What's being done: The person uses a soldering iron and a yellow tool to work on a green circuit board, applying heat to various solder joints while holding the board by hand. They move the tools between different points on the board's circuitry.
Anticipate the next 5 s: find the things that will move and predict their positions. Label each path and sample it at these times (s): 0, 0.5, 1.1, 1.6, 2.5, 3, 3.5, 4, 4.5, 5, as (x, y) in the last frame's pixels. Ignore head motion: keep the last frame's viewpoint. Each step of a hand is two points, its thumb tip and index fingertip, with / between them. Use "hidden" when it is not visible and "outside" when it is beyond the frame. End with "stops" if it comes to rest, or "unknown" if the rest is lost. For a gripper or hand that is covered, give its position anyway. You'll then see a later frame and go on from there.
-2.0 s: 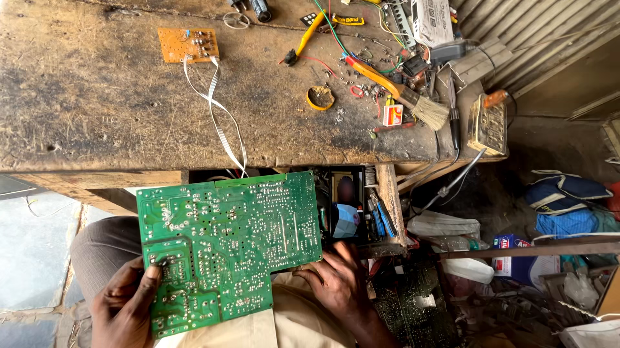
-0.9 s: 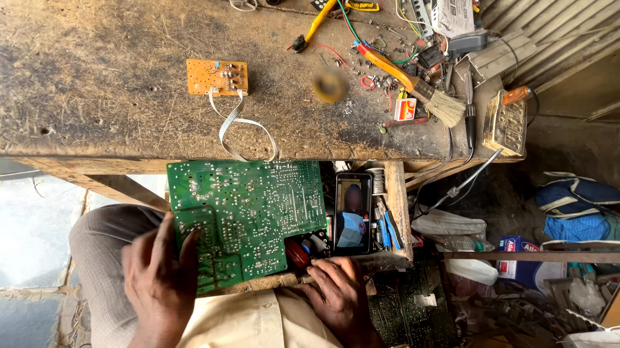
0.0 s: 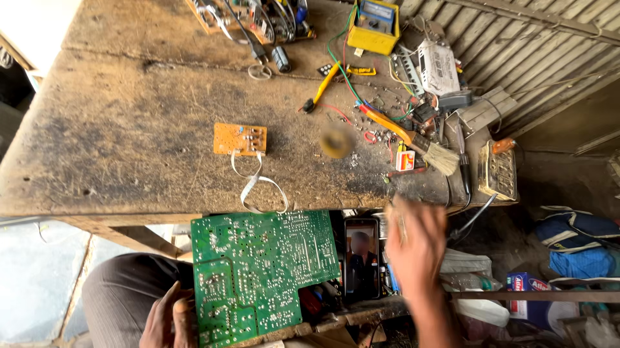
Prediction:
yellow toothbrush with black bristles: (325, 84) (325, 84) (328, 73) (328, 79) (255, 304) (248, 319) (247, 318) (250, 322) (174, 303) (172, 303)
soldering iron: (463, 159) (463, 159) (463, 159) (463, 159) (463, 159) (463, 159) (463, 159) (463, 159) (466, 155) (484, 163)
left hand: (181, 305)/(174, 289) (131, 302)/(118, 295) (130, 324)/(117, 318) (133, 321)/(120, 313) (240, 320)/(245, 288) (233, 328)/(241, 299) (231, 331)/(236, 300) (226, 330)/(233, 306) (169, 316)/(165, 294) (170, 321)/(163, 293)
right hand: (390, 209)/(398, 195) (350, 105)/(351, 97) (326, 93)/(316, 89) (328, 85)/(322, 80) (273, 304)/(279, 271) (276, 320)/(277, 297) (271, 315)/(284, 290) (280, 315)/(296, 292) (466, 176)/(478, 173) (491, 179)/(500, 181)

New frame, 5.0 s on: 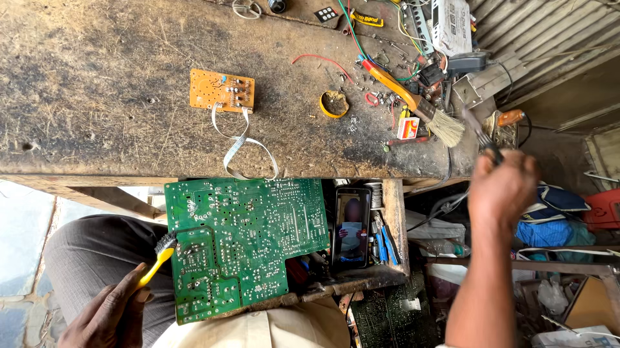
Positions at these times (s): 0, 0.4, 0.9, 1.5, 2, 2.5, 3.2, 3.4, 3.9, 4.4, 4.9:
yellow toothbrush with black bristles: (148, 276) (153, 270) (148, 265) (138, 277) (160, 279) (166, 276) stops
soldering iron: (486, 143) (571, 222) (476, 240) (372, 260) (287, 256) (281, 250) (273, 247) (274, 242) (275, 243) stops
left hand: (147, 294)/(139, 265) (150, 287)/(145, 260) (149, 279)/(144, 256) (154, 291)/(153, 275) (175, 291)/(176, 274) (181, 288)/(182, 274) (180, 290)/(182, 265) (180, 289)/(180, 263) stops
right hand: (490, 160)/(499, 163) (566, 237)/(568, 239) (591, 301)/(592, 296) (396, 260)/(392, 248) (331, 242)/(327, 238) (324, 237)/(320, 235) (315, 239)/(313, 232) (314, 233)/(312, 227) (314, 236)/(311, 229) (316, 239)/(313, 235) (313, 241)/(310, 235)

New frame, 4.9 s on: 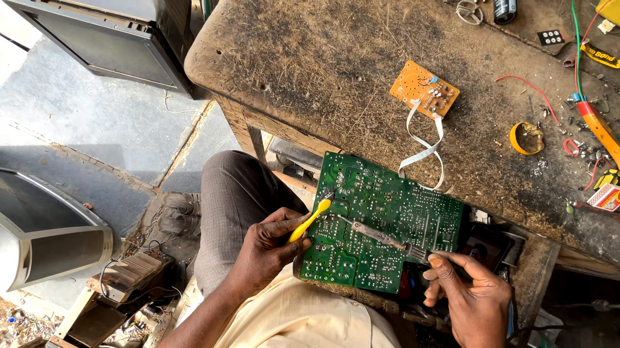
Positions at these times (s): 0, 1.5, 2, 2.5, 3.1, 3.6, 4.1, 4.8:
green circuit board: (378, 222) (378, 225) (378, 225) (378, 225) (380, 228) (381, 231) (362, 235) (375, 228)
yellow toothbrush with black bristles: (304, 226) (315, 227) (326, 270) (328, 268) (295, 215) (299, 217) (285, 212) (295, 222)
soldering iron: (417, 253) (412, 252) (457, 254) (442, 256) (416, 265) (413, 273) (396, 267) (409, 259)
left hand: (311, 243)/(316, 217) (310, 258)/(314, 215) (309, 270)/(320, 244) (311, 263)/(323, 238) (306, 238)/(299, 199) (308, 242)/(301, 204) (293, 241)/(288, 205) (301, 244)/(296, 206)
right hand: (438, 261)/(434, 253) (435, 260)/(432, 254) (486, 278)/(478, 270) (474, 284)/(469, 270) (446, 277)/(441, 270) (436, 284)/(434, 275) (417, 281)/(414, 273) (428, 267)/(426, 259)

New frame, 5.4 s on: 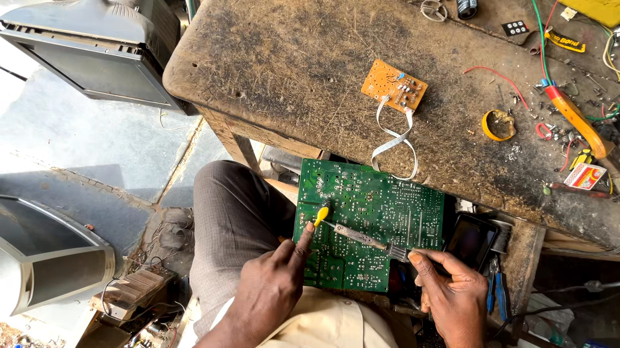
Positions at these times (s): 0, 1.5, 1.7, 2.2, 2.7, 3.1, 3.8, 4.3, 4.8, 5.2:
green circuit board: (362, 225) (364, 231) (363, 229) (351, 231) (354, 229) (361, 226) (364, 228) (363, 228) (351, 232) (343, 233)
yellow toothbrush with black bristles: (310, 235) (282, 218) (281, 216) (278, 205) (279, 205) (283, 207) (285, 208) (286, 207) (280, 205) (277, 204)
soldering iron: (398, 253) (425, 273) (419, 271) (549, 260) (473, 251) (415, 244) (399, 244) (389, 236) (381, 225) (381, 220)
left hand: (295, 269)/(306, 224) (294, 241)/(287, 205) (292, 239)/(284, 206) (288, 231)/(280, 195) (289, 231)/(280, 197) (295, 229)/(287, 197) (297, 230)/(289, 198) (298, 230)/(292, 198) (288, 232)/(280, 199) (286, 228)/(278, 198)
right hand: (417, 258)/(415, 251) (451, 291)/(454, 271) (443, 288)/(451, 271) (583, 285)/(609, 273) (499, 274)/(511, 257) (441, 271)/(438, 247) (425, 276)/(413, 248) (421, 266)/(401, 244) (406, 245)/(379, 225) (396, 236)/(377, 220)

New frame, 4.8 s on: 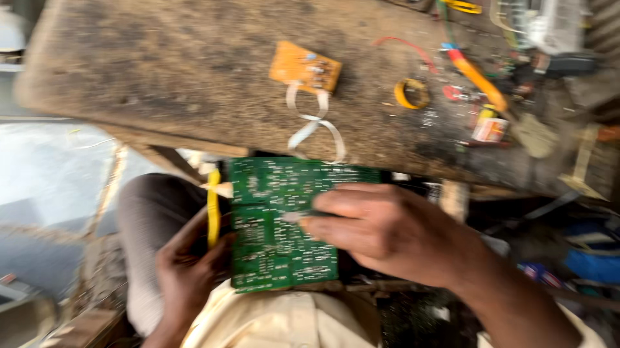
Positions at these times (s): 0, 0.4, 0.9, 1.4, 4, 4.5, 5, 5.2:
green circuit board: (298, 222) (301, 225) (302, 221) (302, 221) (343, 196) stops
yellow toothbrush with black bristles: (213, 213) (210, 212) (217, 214) (219, 213) hidden (186, 213) (162, 176) (125, 84)
soldering iron: (308, 218) (313, 213) (305, 219) (304, 220) outside (575, 143) (594, 137) (594, 137)
right hand: (338, 234)/(305, 220) (326, 226)/(302, 215) (335, 235)/(308, 219) (335, 234)/(308, 219) outside (556, 155)/(573, 156) (589, 170)/(606, 171) (553, 156)/(571, 145)

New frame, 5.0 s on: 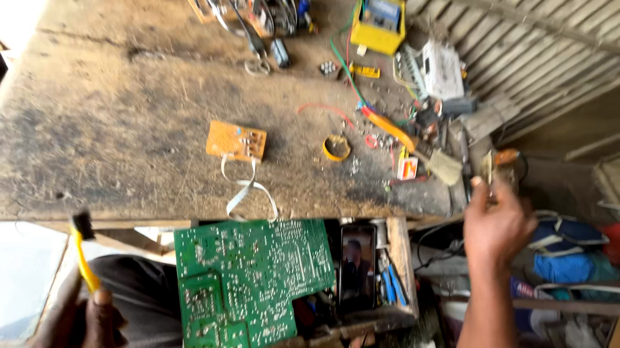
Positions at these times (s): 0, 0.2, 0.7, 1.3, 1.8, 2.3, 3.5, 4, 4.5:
yellow toothbrush with black bristles: (87, 271) (33, 190) (85, 116) (79, 139) (82, 139) (62, 151) hidden hidden (98, 295)
left hand: (102, 292)/(74, 267) (71, 222)/(51, 205) (110, 132)/(68, 99) (100, 160)/(106, 173) (106, 160)/(71, 133) (101, 172)/(85, 158) unknown
right hand: (479, 181)/(492, 179) (446, 176)/(456, 165) (414, 182)/(421, 168) (446, 207)/(457, 201) (358, 280)/(360, 266) (336, 289)/(345, 268) (369, 241)/(377, 227) (396, 201)/(406, 196) (401, 137)/(420, 135)

